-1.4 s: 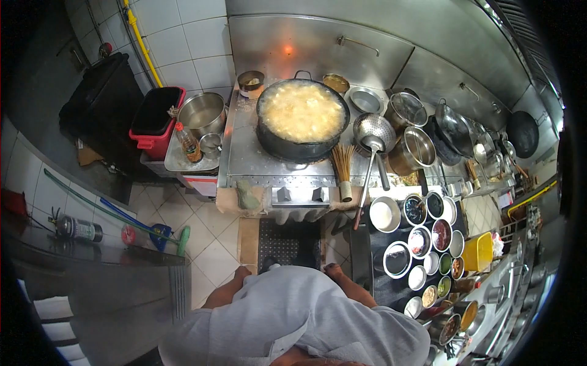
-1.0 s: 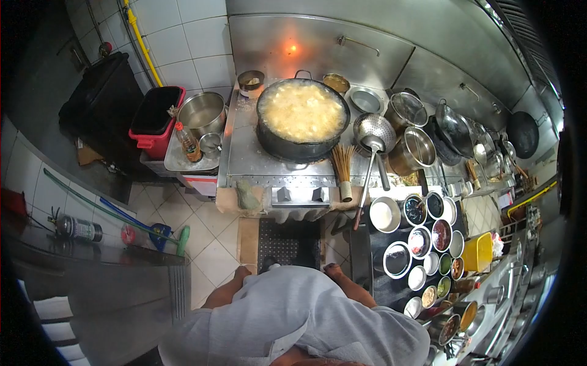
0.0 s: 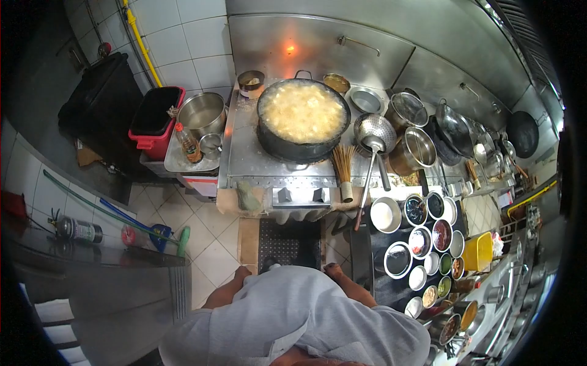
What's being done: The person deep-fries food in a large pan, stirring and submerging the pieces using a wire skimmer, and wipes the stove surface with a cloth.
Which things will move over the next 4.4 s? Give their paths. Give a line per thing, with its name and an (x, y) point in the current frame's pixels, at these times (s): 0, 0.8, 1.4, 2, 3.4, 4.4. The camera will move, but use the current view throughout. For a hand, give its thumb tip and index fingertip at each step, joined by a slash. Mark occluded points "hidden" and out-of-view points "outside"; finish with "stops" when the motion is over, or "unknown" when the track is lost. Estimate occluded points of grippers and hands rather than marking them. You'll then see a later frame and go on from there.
wire mesh skimmer: (411, 111) (411, 111) (411, 111) (411, 111) (411, 111) (340, 79)
left hand: (251, 274)/(247, 274) (252, 274)/(248, 275) (250, 274)/(247, 274) (250, 274)/(248, 274) (256, 268)/(253, 269) (250, 257)/(248, 258)
right hand: (324, 267)/(324, 268) (323, 267)/(323, 268) (324, 268)/(325, 268) (326, 268)/(324, 269) (431, 153)/(418, 150) (381, 130)/(378, 115)

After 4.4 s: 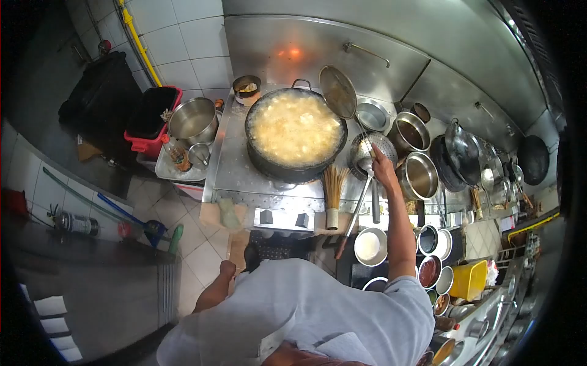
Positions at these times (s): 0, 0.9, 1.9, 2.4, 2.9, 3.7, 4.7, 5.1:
wire mesh skimmer: (339, 94) (333, 103) (320, 107) (301, 96) (286, 87) (280, 103) (314, 101) (319, 113)
right hand: (376, 161)/(375, 143) (379, 147)/(375, 137) (375, 165)/(370, 149) (360, 172)/(356, 153) (330, 167)/(327, 146) (332, 115)/(333, 113) (367, 118)/(364, 117) (393, 139)/(380, 132)

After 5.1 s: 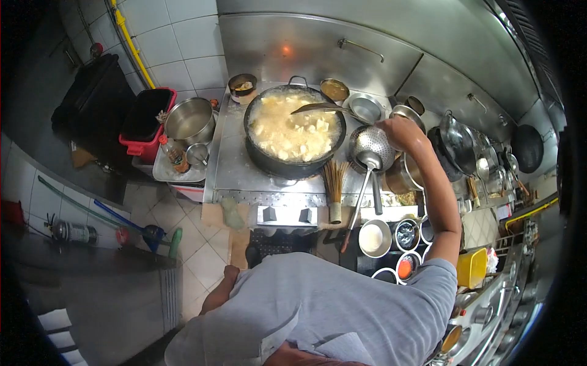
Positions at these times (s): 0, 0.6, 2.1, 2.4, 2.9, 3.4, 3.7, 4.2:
wire mesh skimmer: (318, 108) (283, 120) (278, 132) (273, 129) (273, 104) (298, 109) (323, 98) (335, 104)
right hand: (395, 130)/(381, 125) (377, 165)/(369, 151) (363, 197)/(356, 181) (341, 199)/(335, 183) (318, 182)/(318, 168) (333, 194)/(334, 181) (348, 188)/(352, 175) (364, 194)/(367, 180)

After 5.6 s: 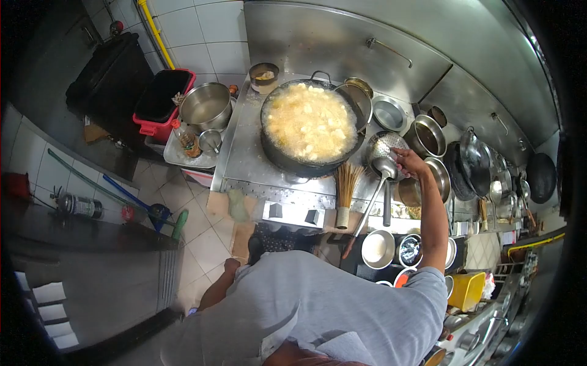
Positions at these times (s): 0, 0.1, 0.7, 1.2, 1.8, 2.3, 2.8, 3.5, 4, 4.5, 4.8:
wire mesh skimmer: (356, 108) (355, 110) (341, 124) (328, 133) (330, 123) (340, 113) (350, 110) (345, 103) (326, 95) (299, 86) (295, 83)
right hand: (398, 157)/(392, 148) (397, 157)/(392, 148) (382, 166)/(376, 158) (365, 172)/(360, 163) (370, 185)/(368, 172) (376, 177)/(377, 160) (380, 187)/(383, 168) (375, 195)/(380, 175) (357, 180)/(357, 158) (344, 163)/(341, 142) (342, 154)/(337, 133)

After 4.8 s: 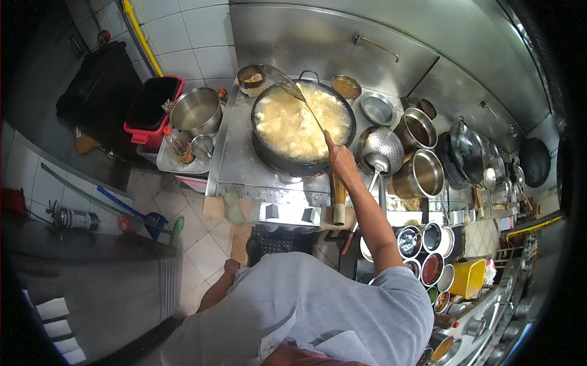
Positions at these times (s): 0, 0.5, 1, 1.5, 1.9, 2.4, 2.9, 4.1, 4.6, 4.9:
wire mesh skimmer: (284, 83) (312, 100) (306, 97) (274, 94) (282, 98) (299, 99) (277, 107) (316, 109) (295, 135) (284, 129)
right hand: (334, 151)/(328, 130) (361, 164)/(355, 146) (356, 181)/(353, 159) (328, 167)/(321, 146) (336, 166)/(330, 147) (356, 178)/(352, 156) (333, 189)/(326, 166) (397, 189)/(388, 166) (385, 197)/(371, 180) (361, 198)/(353, 178)

